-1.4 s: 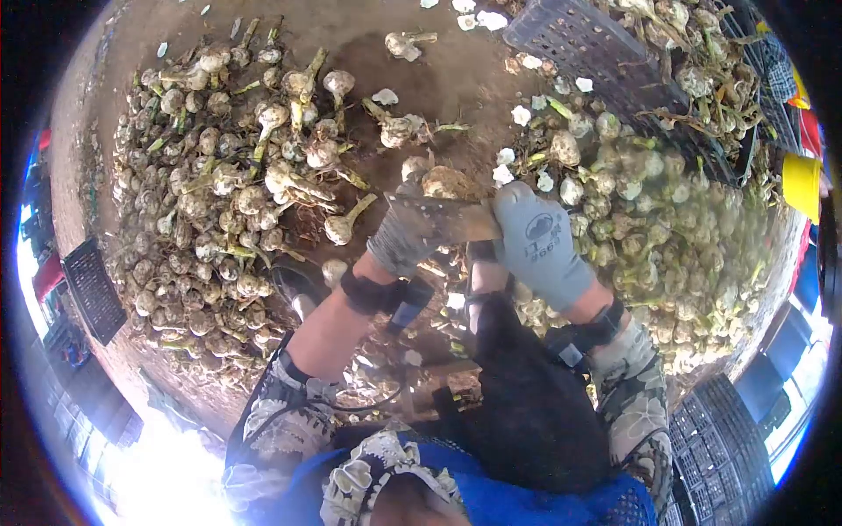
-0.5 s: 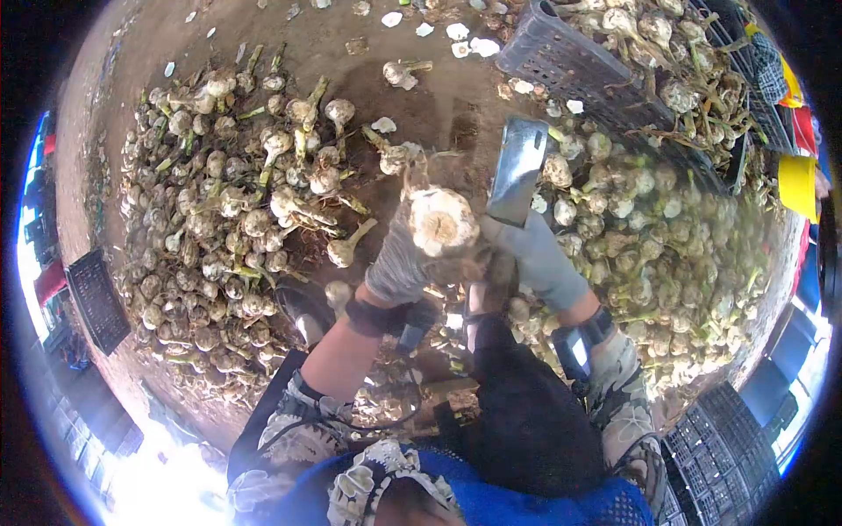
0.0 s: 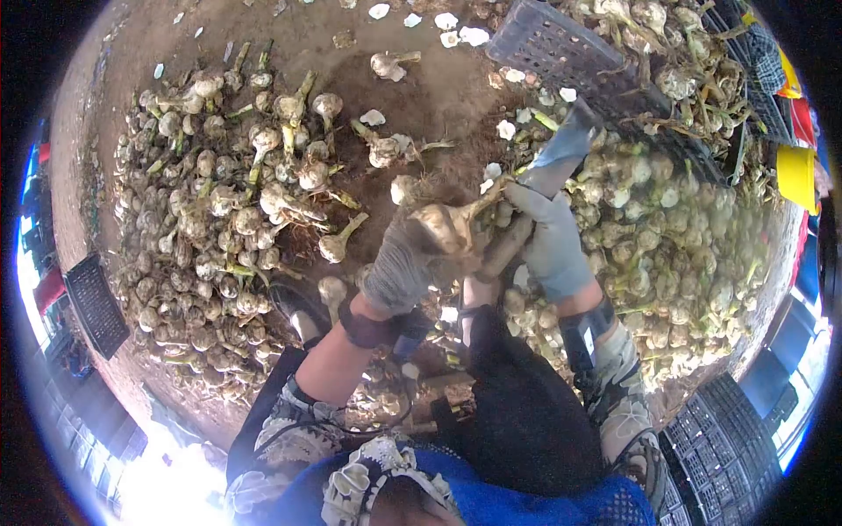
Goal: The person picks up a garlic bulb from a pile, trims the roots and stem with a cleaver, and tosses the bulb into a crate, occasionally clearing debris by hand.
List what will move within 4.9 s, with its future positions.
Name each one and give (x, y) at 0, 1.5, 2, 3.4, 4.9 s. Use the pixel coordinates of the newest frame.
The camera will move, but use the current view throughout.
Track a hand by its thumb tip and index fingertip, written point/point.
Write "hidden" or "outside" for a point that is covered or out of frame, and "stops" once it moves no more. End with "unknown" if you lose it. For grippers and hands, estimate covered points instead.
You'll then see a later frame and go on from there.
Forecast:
steel cleaver with wooden handle: (558, 158) (488, 217) (483, 199) (490, 211) (506, 182)
garlic bulb with dry stem: (443, 227) (428, 233) (430, 238) hidden hidden
round pale garlic bulb: (404, 189) (404, 189) (404, 189) (399, 188) (468, 220)
left hand: (460, 253)/(457, 213) (440, 233)/(434, 213) (414, 210)/(423, 197) (410, 204)/(402, 178) (494, 261)/(474, 188)
right hand: (511, 196)/(505, 196) (501, 247)/(514, 238) (490, 233)/(501, 224) (498, 246)/(509, 241) (520, 218)/(526, 209)

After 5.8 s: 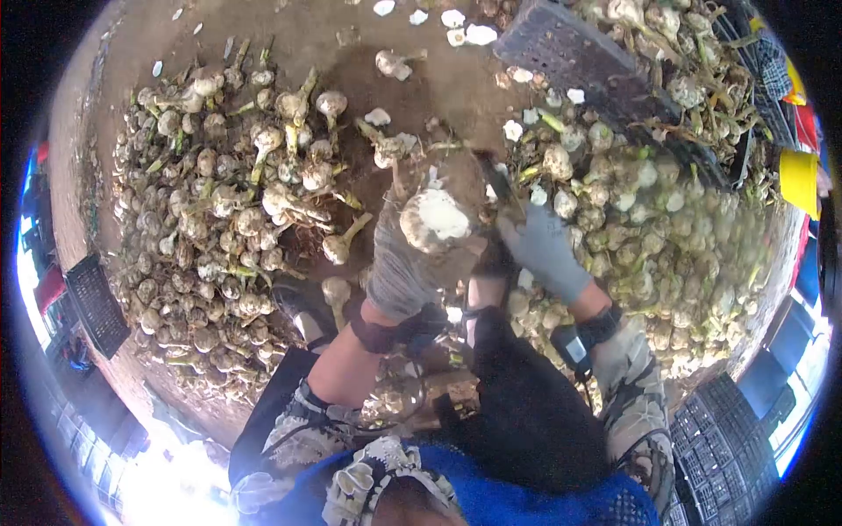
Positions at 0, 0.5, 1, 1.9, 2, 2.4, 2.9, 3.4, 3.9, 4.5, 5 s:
steel cleaver with wooden handle: (499, 185) (529, 154) (482, 202) (486, 196) (486, 196) (487, 205) (437, 219) (518, 169) (514, 166) (499, 193) (506, 179)
round pale garlic bulb: (435, 220) (458, 248) (405, 200) hidden hidden hidden hidden hidden hidden hidden hidden
dirty garlic bulb with short stem: (388, 153) (388, 153) (388, 153) (388, 153) (395, 156) (422, 170) (448, 199) (452, 203) (455, 234) hidden hidden
small pinkish garlic bulb: (391, 63) (391, 63) (391, 63) (391, 63) (391, 63) (391, 63) (391, 63) (391, 63) (391, 63) (391, 63) (415, 102)
left hand: (481, 251)/(465, 209) (477, 261)/(469, 218) (415, 189)/(415, 170) (527, 246)/(528, 188) (423, 170)/(424, 130) (432, 195)/(428, 152) (450, 231)/(467, 212) (486, 240)/(468, 192) (470, 240)/(472, 222) (434, 94)/(438, 61) (391, 122)/(405, 101)
right hand: (503, 222)/(509, 216) (487, 211)/(491, 205) (499, 241)/(509, 228) (490, 236)/(494, 216) (494, 236)/(502, 217) (488, 216)/(500, 213) (496, 234)/(496, 218) (505, 213)/(504, 208) (489, 220)/(501, 201) (502, 235)/(509, 223) (502, 214)/(509, 204)

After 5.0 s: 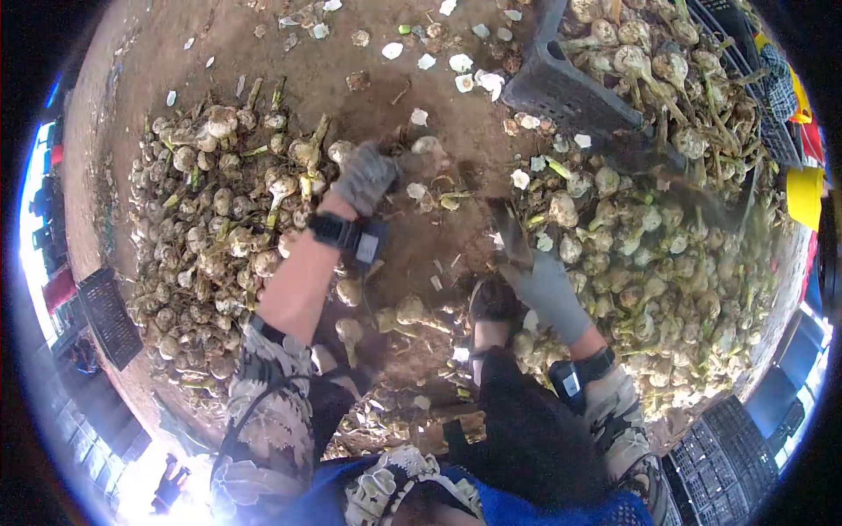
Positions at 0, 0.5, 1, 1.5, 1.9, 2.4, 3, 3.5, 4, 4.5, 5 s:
steel cleaver with wooden handle: (510, 234) (501, 247) (451, 262) (517, 226) (516, 228) (505, 239) (447, 263) (450, 269) (512, 223) (526, 213) (501, 239)
small pinkish garlic bulb: (424, 155) (468, 243) (456, 249) (604, 40) hidden hidden hidden hidden hidden hidden hidden
garlic bulb with thin stem: (342, 153) (342, 153) (342, 153) (342, 153) (342, 153) (339, 158) (457, 245) (456, 250) (459, 262) (455, 285) hidden
left hand: (401, 176)/(414, 153) (467, 261)/(462, 217) (468, 277)/(469, 256) (531, 122)/(528, 76) (317, 150)/(317, 127) (337, 166)/(330, 152) (457, 279)/(469, 258) (462, 276)/(466, 261) (489, 304)/(475, 248) (458, 291)/(464, 268) (465, 315)/(482, 279)
right hand: (505, 270)/(514, 258) (506, 273)/(515, 259) (499, 287)/(506, 270) (519, 261)/(533, 255) (517, 261)/(532, 253) (513, 273)/(525, 268) (498, 286)/(503, 270) (500, 277)/(502, 266) (493, 271)/(490, 264) (493, 271)/(502, 257) (509, 300)/(502, 290)

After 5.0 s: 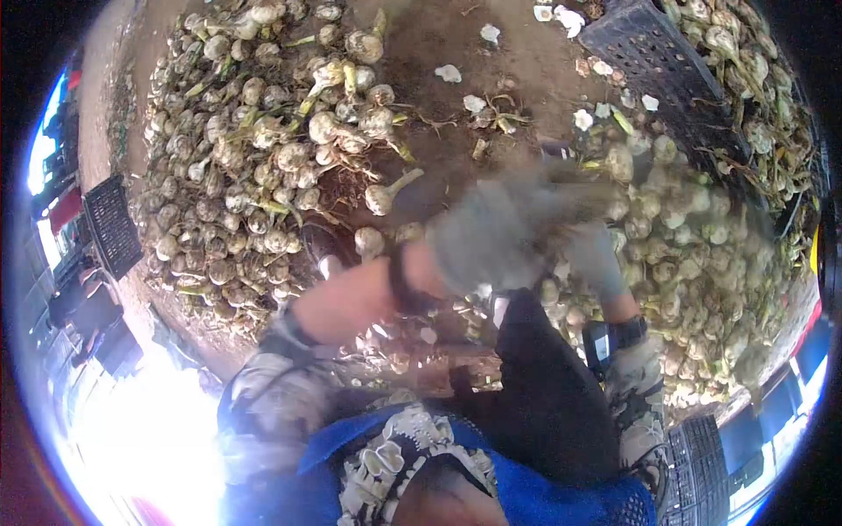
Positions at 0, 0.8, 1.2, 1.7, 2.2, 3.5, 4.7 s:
steel cleaver with wooden handle: (570, 165) (519, 197) (490, 201) (575, 158) (604, 146) (565, 169) (498, 203)
garlic bulb with long pale stem: (379, 199) (479, 181) (504, 175) (533, 179) (516, 217) hidden hidden
dusty garlic bulb with stem: hidden hidden hidden hidden hidden (495, 213) (498, 185)
left hand: (525, 234)/(551, 198) (502, 204)/(502, 172) (489, 180)/(509, 169) (567, 235)/(555, 161) (527, 229)/(531, 204) (504, 239)/(497, 186) (499, 217)/(512, 200)
right hand: (553, 239)/(547, 227) (536, 212)/(547, 209) (545, 222)/(551, 204) (558, 201)/(559, 192) (559, 197)/(564, 197) (527, 219)/(527, 224) (542, 212)/(545, 201)

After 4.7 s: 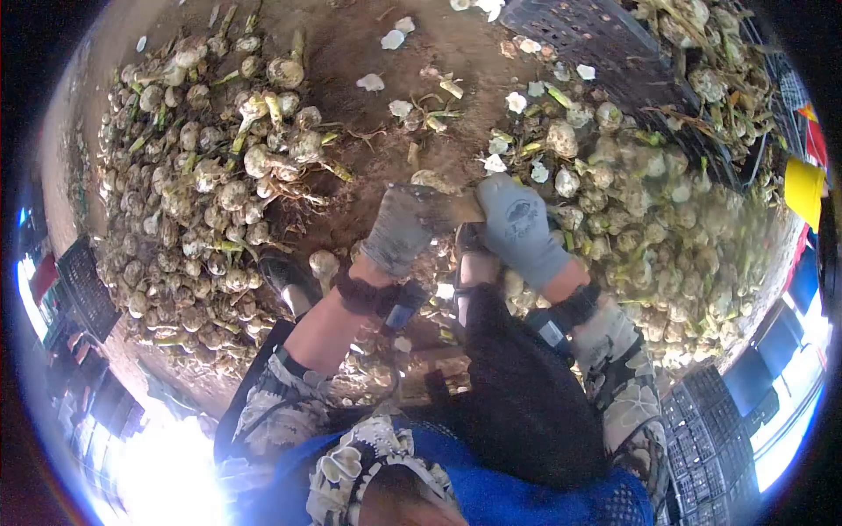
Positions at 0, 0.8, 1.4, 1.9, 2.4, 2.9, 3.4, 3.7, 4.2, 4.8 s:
steel cleaver with wooden handle: (434, 206) (525, 133) (488, 163) (465, 182) (424, 207) (404, 213) (418, 198) (489, 135) (498, 131) (474, 174)
dusty garlic bulb with stem: (432, 188) (450, 245) (518, 141) hidden hidden hidden hidden hidden hidden hidden
round tan garlic bulb: hidden hidden (350, 264) (361, 255) (410, 212) (415, 183) (412, 184) (415, 187) (430, 220) hidden
white garlic bulb with straight stem: (324, 264) (324, 264) (324, 264) (324, 264) (324, 264) (324, 264) (324, 264) (324, 264) (324, 264) (339, 250)
left hand: (436, 221)/(447, 200) (453, 271)/(461, 213) (509, 252)/(519, 219) (374, 269)/(341, 236) (426, 235)/(421, 202) (417, 220)/(425, 200) (435, 214)/(437, 186) (456, 237)/(423, 154) (448, 231)/(448, 198) (382, 241)/(362, 198)
right hand: (481, 206)/(482, 194) (486, 190)/(477, 193) (491, 244)/(495, 228) (477, 234)/(469, 220) (461, 228)/(469, 212) (468, 223)/(469, 201) (472, 204)/(472, 190) (482, 192)/(485, 187) (475, 194)/(488, 196) (475, 222)/(482, 219)

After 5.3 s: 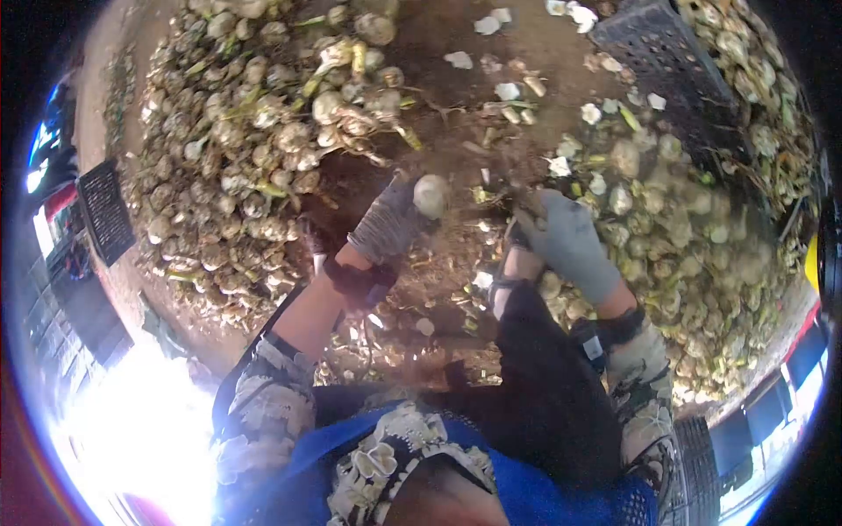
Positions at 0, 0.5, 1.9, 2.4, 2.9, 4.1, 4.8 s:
steel cleaver with wooden handle: (524, 200) (481, 192) (536, 196) (550, 163) (568, 149) (579, 155) (592, 166)
white garlic bulb with straight stem: (430, 196) (492, 167) (498, 146) hidden hidden hidden hidden
large garlic bulb with thick stem: (376, 28) (376, 28) (376, 28) (399, 25) (468, 62) (563, 188) (515, 193)
left hand: (440, 217)/(438, 177) (496, 204)/(506, 185) (517, 140)/(528, 121) (400, 35)/(419, 17) (459, 96)/(461, 50) (567, 238)/(568, 171) (527, 210)/(537, 182)
right hand: (523, 215)/(532, 202) (537, 217)/(545, 198) (546, 234)/(556, 224) (546, 210)/(542, 199) (557, 184)/(566, 178) (569, 191)/(581, 186) (550, 208)/(558, 194)

